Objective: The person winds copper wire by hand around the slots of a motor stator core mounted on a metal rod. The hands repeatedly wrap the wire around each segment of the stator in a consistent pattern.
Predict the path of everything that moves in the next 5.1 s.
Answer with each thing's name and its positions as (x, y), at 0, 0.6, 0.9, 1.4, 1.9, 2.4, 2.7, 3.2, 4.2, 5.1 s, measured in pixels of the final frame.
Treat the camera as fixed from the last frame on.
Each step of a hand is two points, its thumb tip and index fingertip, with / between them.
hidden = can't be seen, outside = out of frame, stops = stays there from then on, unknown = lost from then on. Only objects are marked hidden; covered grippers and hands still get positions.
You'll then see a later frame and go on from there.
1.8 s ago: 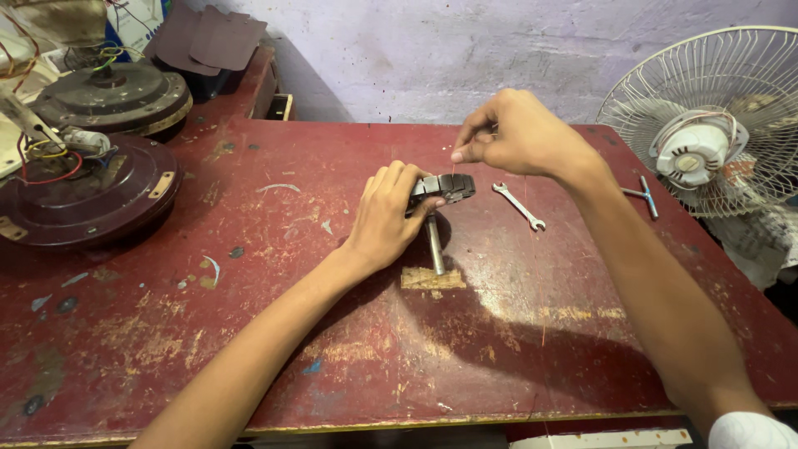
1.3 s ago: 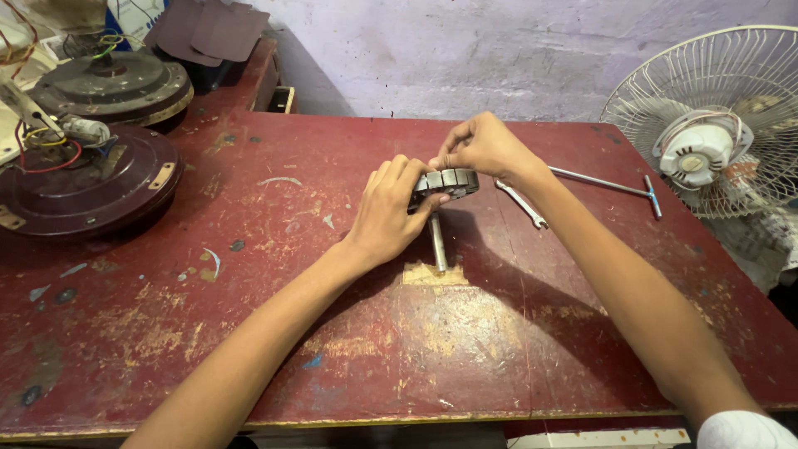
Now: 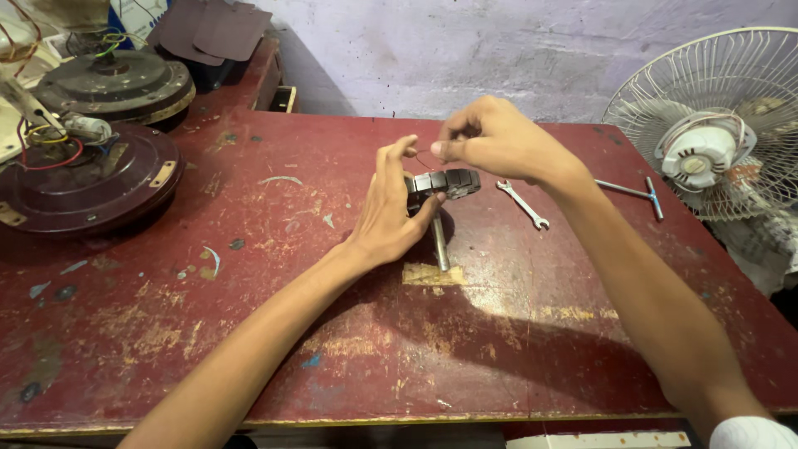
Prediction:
thin copper wire: (430, 153) (444, 215) (439, 219) (438, 221) (454, 218) (480, 254) (495, 268) (498, 272) (495, 278) (498, 280)
left hand: (440, 194)/(411, 136) (428, 198)/(432, 177) (434, 200)/(432, 175) (430, 210)/(430, 172) (427, 218)/(430, 170) (427, 216)/(427, 166) (430, 217)/(429, 177) stops
right hand: (440, 150)/(446, 161) (455, 221)/(459, 220) (449, 234)/(451, 236) (450, 255)/(454, 250) (463, 213)/(464, 211) (444, 201)/(454, 167) (445, 200)/(453, 168) (452, 196)/(453, 168) (441, 196)/(451, 166) (444, 197)/(453, 164)

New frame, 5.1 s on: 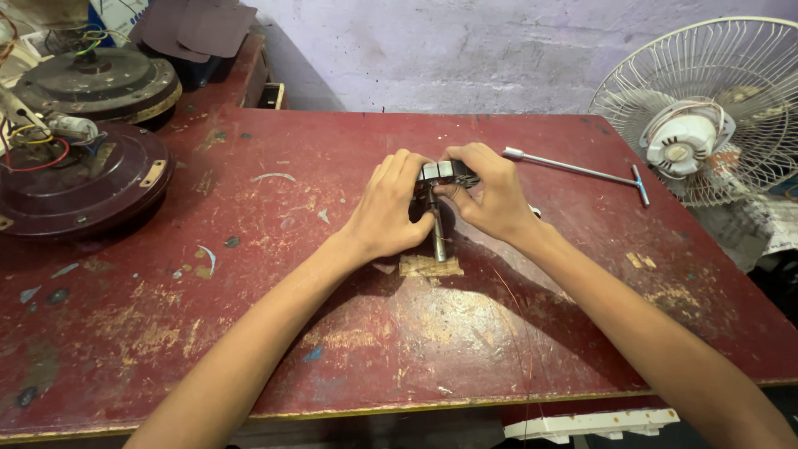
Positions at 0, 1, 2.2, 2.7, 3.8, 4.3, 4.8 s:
thin copper wire: (494, 268) (498, 269) (472, 212) (466, 158) (461, 158) (448, 159) (475, 181)
left hand: (429, 211)/(426, 168) (436, 199)/(429, 170) (428, 184)/(422, 168) (439, 191)/(421, 171) (442, 185)/(426, 169) stops
right hand: (439, 187)/(447, 155) (447, 192)/(455, 158) (481, 201)/(474, 212) (470, 157)/(474, 152) (477, 164)/(462, 160) (459, 174)/(445, 151) (484, 176)/(484, 167)

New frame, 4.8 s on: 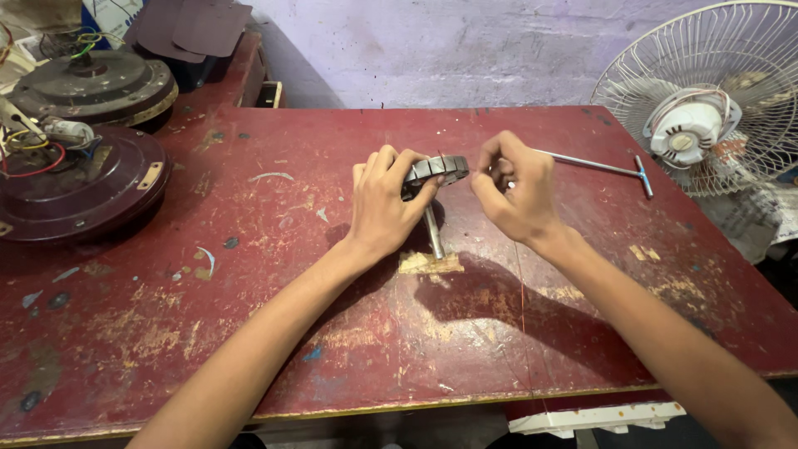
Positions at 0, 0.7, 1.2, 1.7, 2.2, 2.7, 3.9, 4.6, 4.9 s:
thin copper wire: (471, 177) (457, 155) (453, 146) (446, 143) (439, 152) (440, 187) (430, 204) (461, 201) (462, 177)
left hand: (439, 180)/(422, 165) (439, 182)/(425, 164) (444, 186)/(431, 159) (436, 186)/(428, 163) (430, 185)/(422, 137) (430, 184)/(423, 161) (430, 183)/(426, 163) (439, 188)/(426, 158) (436, 183)/(425, 156)
right hand: (481, 171)/(481, 163) (475, 162)/(453, 145) (473, 158)/(446, 137) (465, 163)/(457, 139) (454, 171)/(451, 161) (453, 187)/(442, 177) (452, 222)/(432, 212) (468, 203)/(476, 207) (467, 175)/(473, 175)

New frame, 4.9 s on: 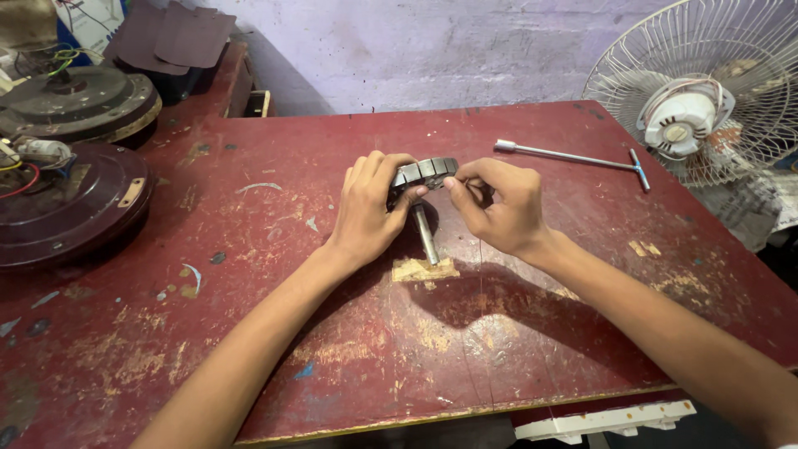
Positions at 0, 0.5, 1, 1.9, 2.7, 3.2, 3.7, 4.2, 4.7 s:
thin copper wire: (449, 182) (450, 166) (444, 157) (451, 188) (434, 153) (413, 153) (435, 147) (455, 199) (420, 145)
left hand: (423, 189)/(410, 161) (426, 191)/(411, 163) (426, 188)/(412, 165) (423, 187)/(406, 171) (422, 188)/(410, 166) (422, 189)/(412, 163) (422, 193)/(414, 163) (422, 191)/(401, 167) (420, 190)/(400, 149)
right hand: (454, 180)/(460, 180) (450, 168)/(460, 163) (447, 157)/(457, 154) (452, 184)/(446, 192) (439, 160)/(437, 147) (421, 148)/(418, 146) (425, 120)/(420, 114) (459, 199)/(476, 206) (420, 140)/(424, 147)

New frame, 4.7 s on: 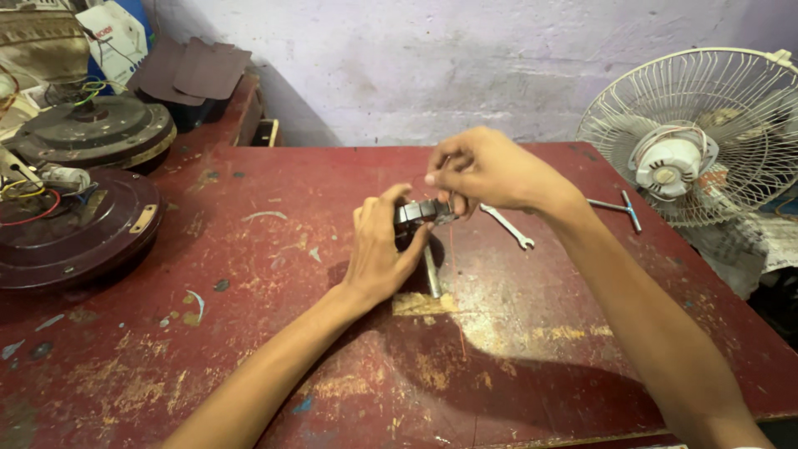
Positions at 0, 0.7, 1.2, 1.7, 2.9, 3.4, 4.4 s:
thin copper wire: (429, 183) (435, 223) (438, 243) (436, 239) (460, 212) (461, 194) (426, 189)
left hand: (428, 225)/(409, 186) (429, 226)/(419, 199) (425, 230)/(419, 197) (423, 228)/(420, 200) (429, 225)/(418, 204) (430, 225)/(417, 206) (431, 232)/(425, 196)
right hand: (429, 179)/(433, 185) (440, 224)/(443, 224) (452, 242)/(448, 247) (456, 253)/(468, 255) (472, 201)/(462, 209) (467, 188)/(462, 182) (428, 189)/(430, 171)

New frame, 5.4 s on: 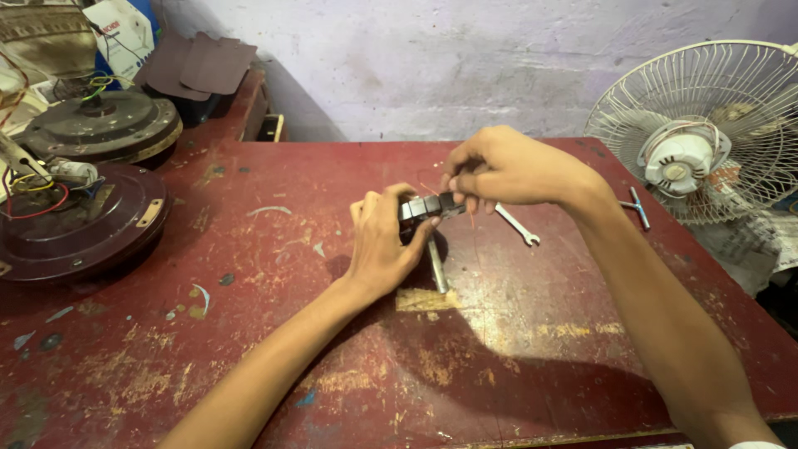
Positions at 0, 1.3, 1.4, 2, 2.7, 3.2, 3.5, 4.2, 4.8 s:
thin copper wire: (444, 188) (427, 232) (426, 233) (471, 217) (472, 182) (474, 180) (451, 166) (425, 171) (437, 200)
left hand: (441, 218)/(415, 187) (429, 228)/(428, 196) (429, 227)/(428, 195) (438, 222)/(426, 195) (441, 223)/(430, 196) (442, 222)/(430, 197) (441, 222)/(429, 196) (437, 224)/(426, 193) (434, 222)/(429, 185)
right hand: (461, 183)/(447, 189) (459, 265)/(462, 274) (461, 262)/(456, 275) (497, 211)/(490, 215) (475, 177)/(471, 171) (482, 174)/(475, 176) (460, 163)/(458, 159) (432, 167)/(440, 161) (446, 200)/(440, 195)

